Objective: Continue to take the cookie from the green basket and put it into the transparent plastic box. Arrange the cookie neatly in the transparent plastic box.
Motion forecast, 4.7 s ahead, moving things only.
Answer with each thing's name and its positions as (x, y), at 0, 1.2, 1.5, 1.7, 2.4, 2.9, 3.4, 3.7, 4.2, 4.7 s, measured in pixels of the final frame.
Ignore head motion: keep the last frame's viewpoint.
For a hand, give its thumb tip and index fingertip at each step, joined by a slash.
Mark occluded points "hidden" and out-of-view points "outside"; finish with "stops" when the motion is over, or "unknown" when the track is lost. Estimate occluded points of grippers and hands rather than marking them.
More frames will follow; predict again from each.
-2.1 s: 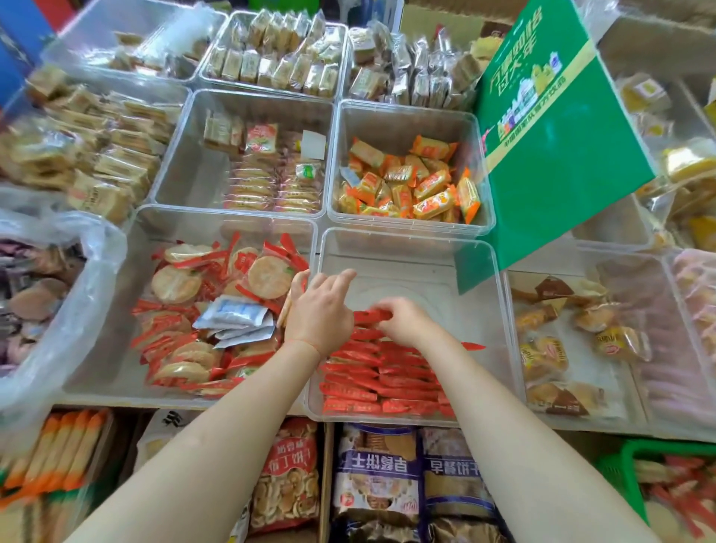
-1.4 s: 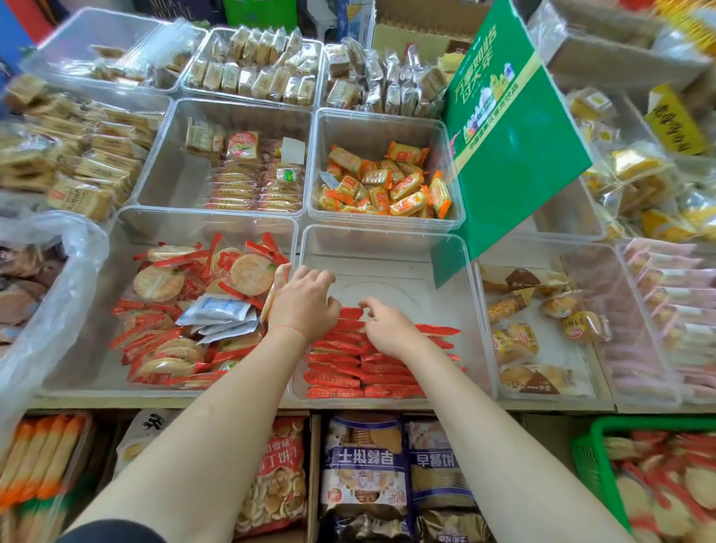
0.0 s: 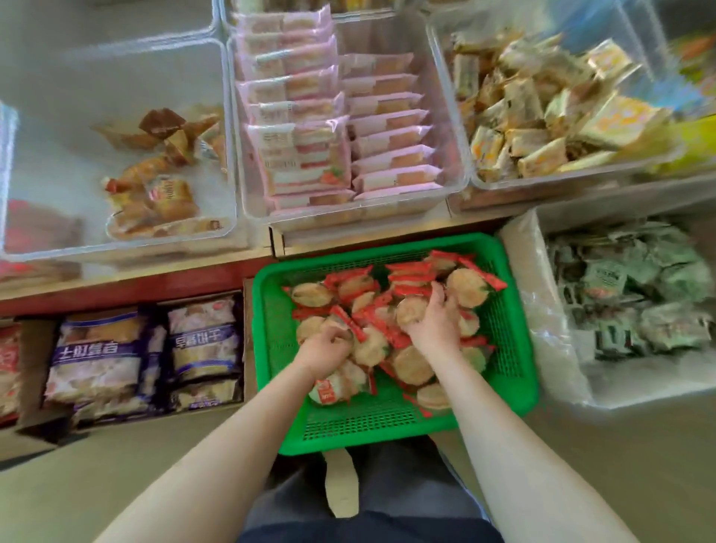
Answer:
round cookie in red-edged wrapper: (339, 328) (358, 326) (354, 315) (370, 281) (214, 327) outside outside outside outside outside
round cookie in red-edged wrapper: (411, 310) (400, 302) (399, 309) (387, 324) (281, 310) outside outside outside outside outside
left hand: (348, 342)/(352, 337) (345, 301)/(360, 312) (340, 287)/(351, 296) (360, 268)/(382, 280) (206, 287)/(227, 295) outside outside outside outside outside
right hand: (408, 320)/(437, 283) (409, 299)/(408, 294) (393, 285)/(406, 295) (368, 284)/(369, 292) (283, 296)/(284, 302) outside outside outside outside outside

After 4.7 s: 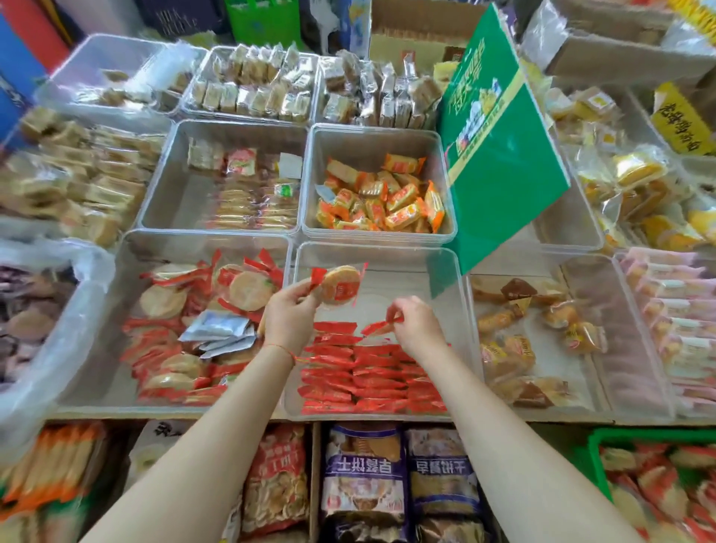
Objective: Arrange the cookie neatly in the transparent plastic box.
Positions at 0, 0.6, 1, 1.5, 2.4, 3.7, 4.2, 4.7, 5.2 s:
round cookie in red-edged wrapper: (339, 284) (385, 293) (370, 324) (368, 325) (379, 328) stops
round cookie in red-edged wrapper: hidden hidden hidden hidden hidden (711, 535) outside outside outside
left hand: (321, 285)/(326, 278) (379, 284)/(384, 273) (352, 323)/(347, 332) (353, 324)/(349, 316) (578, 416)/(580, 413) (706, 510)/(710, 522) (663, 542)/(653, 527) outside outside
right hand: (402, 322)/(388, 320) (386, 288)/(381, 273) (393, 324)/(380, 323) (393, 328)/(365, 317) (593, 407)/(578, 412) outside/(713, 530) outside outside outside

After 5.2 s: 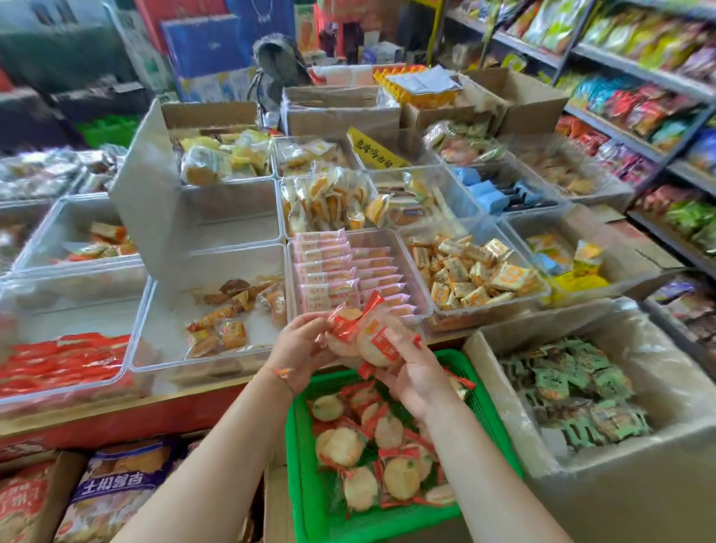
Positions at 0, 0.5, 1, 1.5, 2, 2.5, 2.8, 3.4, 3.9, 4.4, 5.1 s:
round cookie in red-edged wrapper: (342, 334) (354, 348) (283, 350) (1, 393) outside (0, 306) (22, 295) (94, 302) (99, 337) (77, 333) (77, 333)
round cookie in red-edged wrapper: (378, 336) (389, 336) (345, 341) (72, 395) (39, 379) (94, 311) (112, 335) (123, 334) stops
left hand: (334, 326)/(335, 320) (340, 330)/(345, 334) (257, 343)/(260, 346) outside/(5, 373) outside (5, 315)/outside (35, 295)/(21, 305) (93, 312)/(98, 302) (85, 328)/(94, 343) (66, 321)/(84, 320) (221, 383)/(228, 388)
right hand: (384, 330)/(377, 321) (392, 325)/(385, 321) (348, 338)/(348, 331) (59, 395)/(89, 376) (38, 364)/(55, 362) (112, 305)/(98, 300) (125, 319)/(122, 324) (109, 298)/(105, 296) (117, 329)/(117, 336) (93, 319)/(95, 310) (261, 409)/(252, 418)

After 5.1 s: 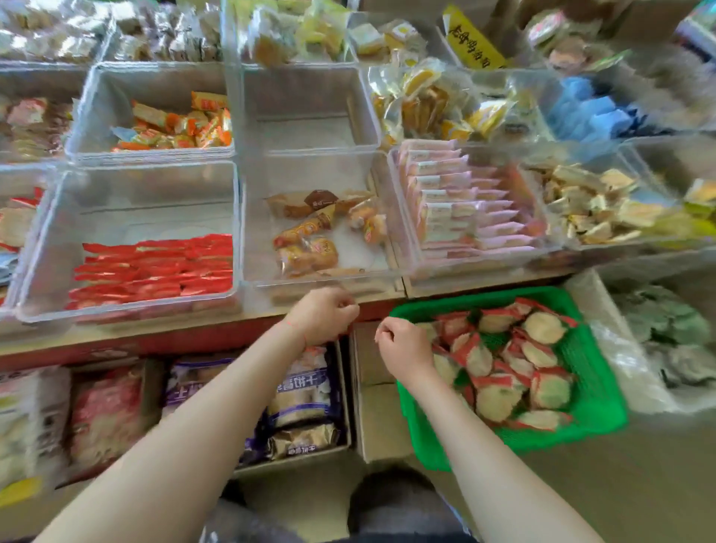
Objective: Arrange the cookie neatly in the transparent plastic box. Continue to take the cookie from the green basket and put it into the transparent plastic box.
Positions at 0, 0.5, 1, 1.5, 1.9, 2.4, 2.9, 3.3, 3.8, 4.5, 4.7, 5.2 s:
round cookie in red-edged wrapper: hidden (445, 367) (460, 363) (410, 354) (408, 352) (411, 349) (457, 299) (406, 302) (233, 292) (9, 217) (10, 183) (101, 205)
round cookie in red-edged wrapper: (421, 334) (421, 334) (421, 334) (421, 334) (424, 341) (475, 326) (485, 313) (447, 299) (299, 281) (78, 217) (117, 197) (130, 240)
left hand: (357, 306)/(359, 312) (441, 369)/(443, 374) (465, 376)/(450, 350) (411, 352)/(401, 351) (408, 349)/(399, 350) (411, 348)/(406, 346) (465, 302)/(465, 300) (408, 304)/(406, 302) (231, 291)/(233, 287) (12, 227)/(7, 218) (23, 199)/outside (82, 211)/(86, 202)
right hand: (387, 335)/(378, 343) (458, 374)/(445, 358) (466, 346)/(479, 364) (451, 341)/(443, 317) (438, 348)/(431, 334) (506, 314)/(496, 327) (508, 299)/(519, 302) (471, 305)/(483, 268) (293, 291)/(301, 271) (54, 197)/(74, 200) (106, 193)/(117, 187) (126, 239)/(120, 229)

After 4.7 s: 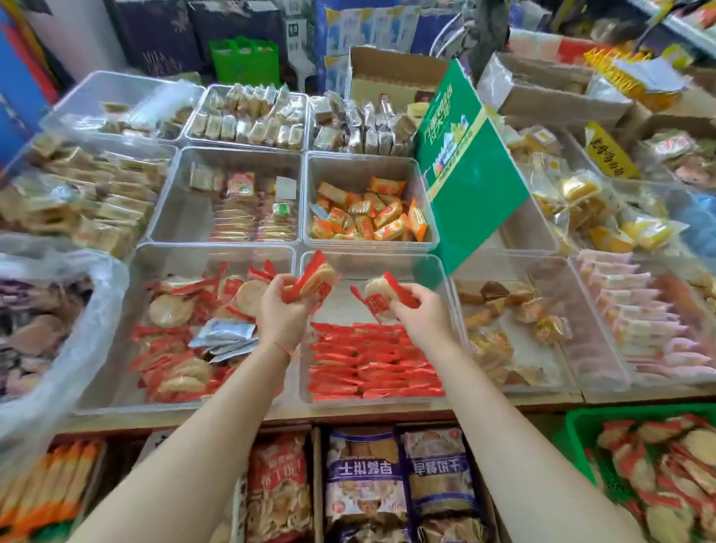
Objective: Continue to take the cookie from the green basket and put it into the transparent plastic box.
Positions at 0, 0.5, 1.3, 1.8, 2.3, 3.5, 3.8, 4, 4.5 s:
round cookie in red-edged wrapper: (315, 281) (341, 292) (340, 308) (344, 310) (340, 315) stops
round cookie in red-edged wrapper: (381, 296) (338, 314) hidden hidden hidden hidden hidden hidden hidden
round cookie in red-edged wrapper: hidden hidden hidden hidden hidden hidden hidden (667, 497) (620, 483)
left hand: (320, 294)/(306, 286) (323, 294)/(328, 287) (332, 298)/(333, 299) (334, 299)/(330, 304) (343, 304)/(335, 297) (585, 461)/(579, 446) (619, 479)/(599, 451) (669, 492)/(639, 465) (615, 475)/(599, 470)
right hand: (388, 296)/(391, 289) (346, 320)/(334, 308) (349, 315)/(331, 311) (350, 321)/(338, 295) (402, 352)/(392, 344) (610, 492)/(616, 452) (638, 488)/(630, 462) (661, 475)/(650, 456) (627, 471)/(617, 454)

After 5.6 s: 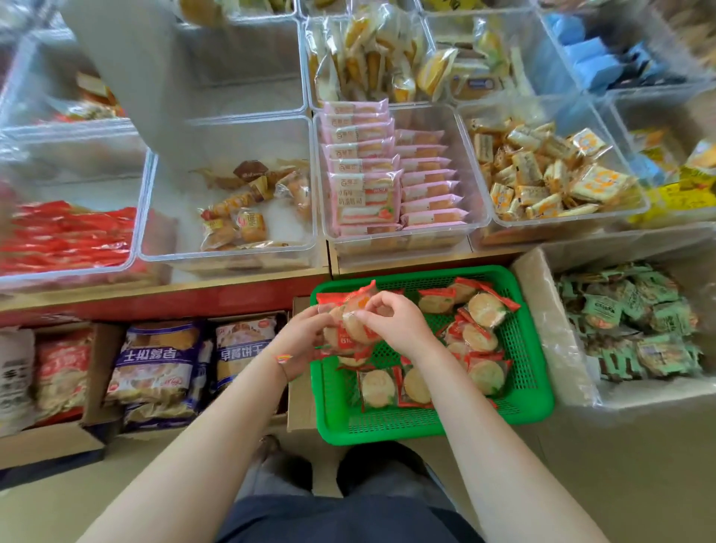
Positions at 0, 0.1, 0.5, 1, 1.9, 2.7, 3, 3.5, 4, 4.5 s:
round cookie in red-edged wrapper: (333, 321) (309, 320) (135, 335) outside (57, 173) (83, 203) (94, 203) (94, 203) hidden hidden
round cookie in red-edged wrapper: (359, 317) (332, 313) (141, 282) outside (107, 209) (98, 214) (98, 214) (98, 214) hidden hidden
left hand: (338, 326)/(346, 312) (310, 324)/(324, 307) (119, 306)/(135, 305) outside (37, 174)/(47, 171) (54, 193)/(64, 207) (35, 193)/(48, 186) (134, 269)/(149, 274) (324, 370)/(311, 344) (368, 359)/(365, 347)
right hand: (357, 314)/(365, 315) (337, 315)/(346, 302) (153, 273)/(154, 270) outside/(15, 232) (122, 199)/(124, 180) (76, 193)/(95, 199) (71, 197)/(88, 184) (157, 276)/(142, 281) (373, 360)/(373, 358) (381, 388)/(384, 374)

